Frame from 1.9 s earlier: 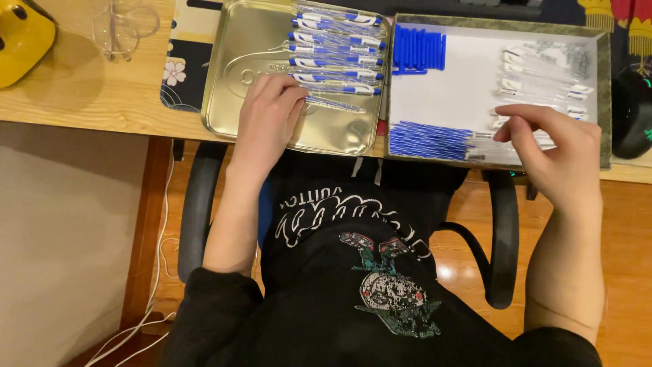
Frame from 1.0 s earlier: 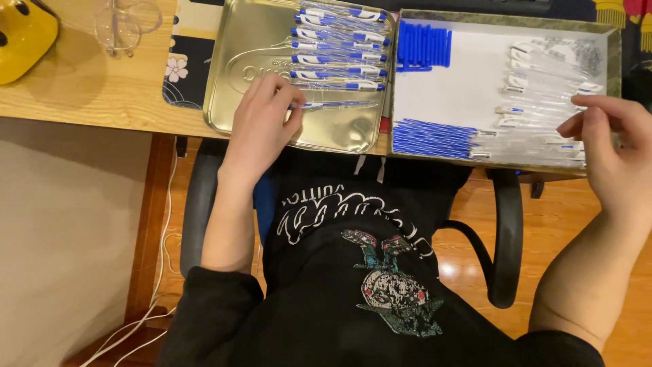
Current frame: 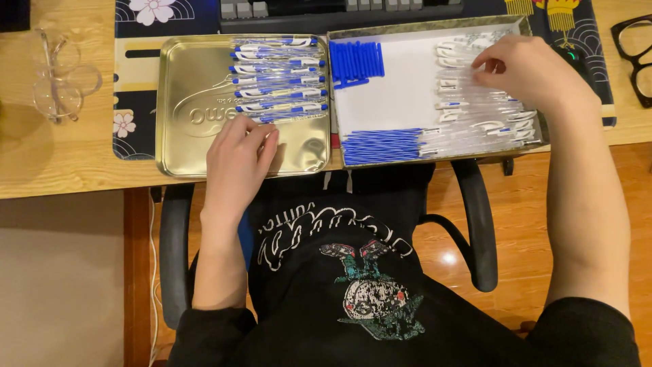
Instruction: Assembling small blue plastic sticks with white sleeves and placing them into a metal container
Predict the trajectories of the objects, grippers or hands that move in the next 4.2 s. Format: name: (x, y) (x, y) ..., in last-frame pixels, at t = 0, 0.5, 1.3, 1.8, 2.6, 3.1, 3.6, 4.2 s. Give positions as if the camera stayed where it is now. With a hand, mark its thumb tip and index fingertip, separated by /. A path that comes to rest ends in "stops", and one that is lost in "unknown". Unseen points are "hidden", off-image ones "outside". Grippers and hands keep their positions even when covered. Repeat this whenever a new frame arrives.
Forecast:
clear pen barrel with white clip: (483, 73) (481, 63) (380, 180) (353, 188) (333, 152) (335, 141) (348, 133) (333, 135)
left hand: (274, 135)/(273, 131) (299, 146)/(300, 136) (347, 190)/(348, 174) (333, 186)/(332, 182) (351, 154)/(352, 140) (351, 138)/(350, 126) (356, 133)/(359, 118) (350, 134)/(351, 120)
right hand: (479, 77)/(478, 73) (467, 73)/(473, 70) (499, 32)/(495, 32) (506, 46)/(506, 39) (399, 105)/(395, 95) (369, 128)/(367, 121) (377, 134)/(380, 118) (376, 130)/(370, 127)

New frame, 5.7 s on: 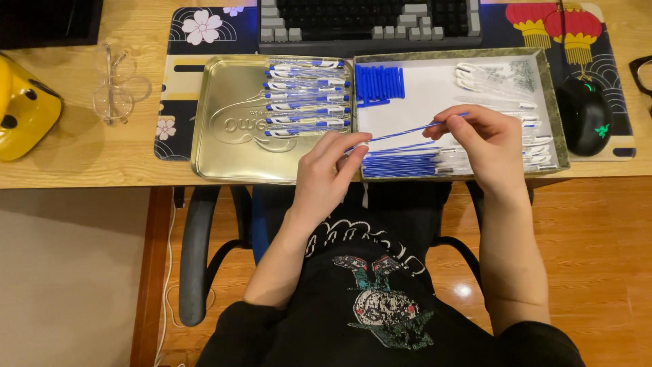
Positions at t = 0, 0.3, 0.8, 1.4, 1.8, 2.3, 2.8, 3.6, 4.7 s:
clear pen barrel with white clip: (348, 152) (347, 156) (344, 154) (344, 155) (347, 156) (352, 162) (340, 164) (357, 147) (313, 134)
blue plastic plunger stick: hidden hidden (401, 83) (408, 109) (410, 113) (404, 146) (388, 149) (389, 139) hidden
left hand: (364, 149)/(370, 137) (367, 153)/(371, 139) (369, 153)/(362, 143) (368, 154)/(363, 144) (370, 155)/(368, 143) (378, 161)/(380, 150) (372, 157)/(373, 148) (375, 149)/(375, 137) (323, 137)/(332, 123)
right hand: (445, 118)/(434, 117) (431, 125)/(421, 123) (414, 100)/(408, 96) (425, 105)/(420, 107) (410, 118)/(413, 110) (399, 151)/(406, 139) (402, 151)/(402, 139) (392, 143)/(392, 138) (404, 135)/(401, 133)

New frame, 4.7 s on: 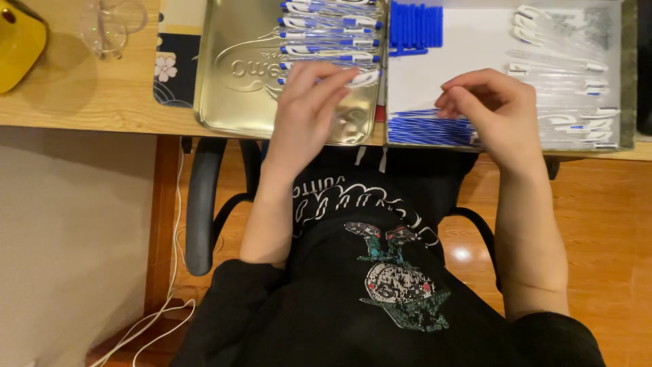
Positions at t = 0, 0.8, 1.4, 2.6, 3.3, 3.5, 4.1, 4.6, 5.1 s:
clear pen barrel with white clip: (338, 84) (338, 99) (331, 93) stops
blue plastic plunger stick: hidden (380, 101) (372, 97) (371, 90) hidden hidden hidden hidden hidden
clear pen barrel with white clip: hidden hidden hidden (556, 66) (576, 41) (487, 89) (425, 87) (396, 100) (393, 108)
left hand: (347, 88)/(362, 71) (350, 102)/(355, 99) (343, 99)/(344, 93) (348, 96)/(353, 84) (383, 99)/(381, 83) (424, 118)/(428, 82) (392, 116)/(390, 102) (371, 112)/(364, 101) (374, 115)/(369, 103)
right hand: (445, 92)/(442, 89) (451, 87)/(441, 87) (448, 90)/(438, 90) (545, 65)/(547, 53) (569, 35)/(575, 27) (505, 85)/(515, 75) (586, 17)/(581, 7) (598, 20)/(603, 21) (604, 21)/(609, 21)

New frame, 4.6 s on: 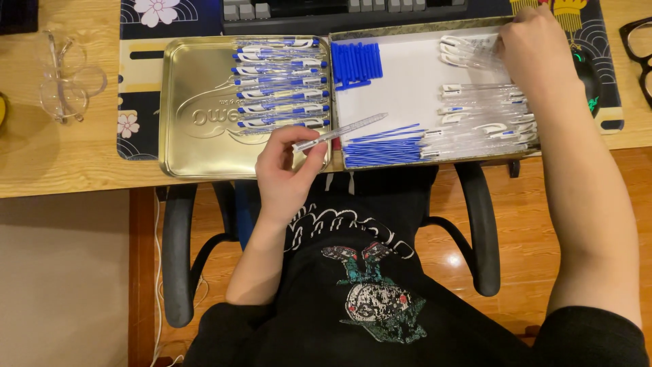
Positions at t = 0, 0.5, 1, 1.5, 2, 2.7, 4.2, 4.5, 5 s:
clear pen barrel with white clip: (340, 131) (338, 140) (338, 151) (298, 155) (330, 145) (339, 146) (321, 148) (323, 156) (311, 148)
thin blue ink refill: (385, 131) (385, 131) (385, 131) (385, 131) (385, 131) hidden (381, 138) (384, 137) (384, 118)
left hand: (321, 145)/(313, 136) (323, 147)/(316, 138) (329, 151)/(324, 144) (309, 156)/(312, 135) (344, 143)/(351, 130) (352, 148)/(360, 136) (334, 146)/(340, 134) (341, 152)/(345, 144) (336, 148)/(333, 135)
right hand: (507, 42)/(512, 42) (513, 42)/(517, 41) (508, 41)/(518, 34) (514, 28)/(509, 23) (417, 96)/(415, 87) (365, 142)/(366, 140) (385, 145)/(390, 139) (383, 144)/(387, 139) (390, 121)/(385, 119)

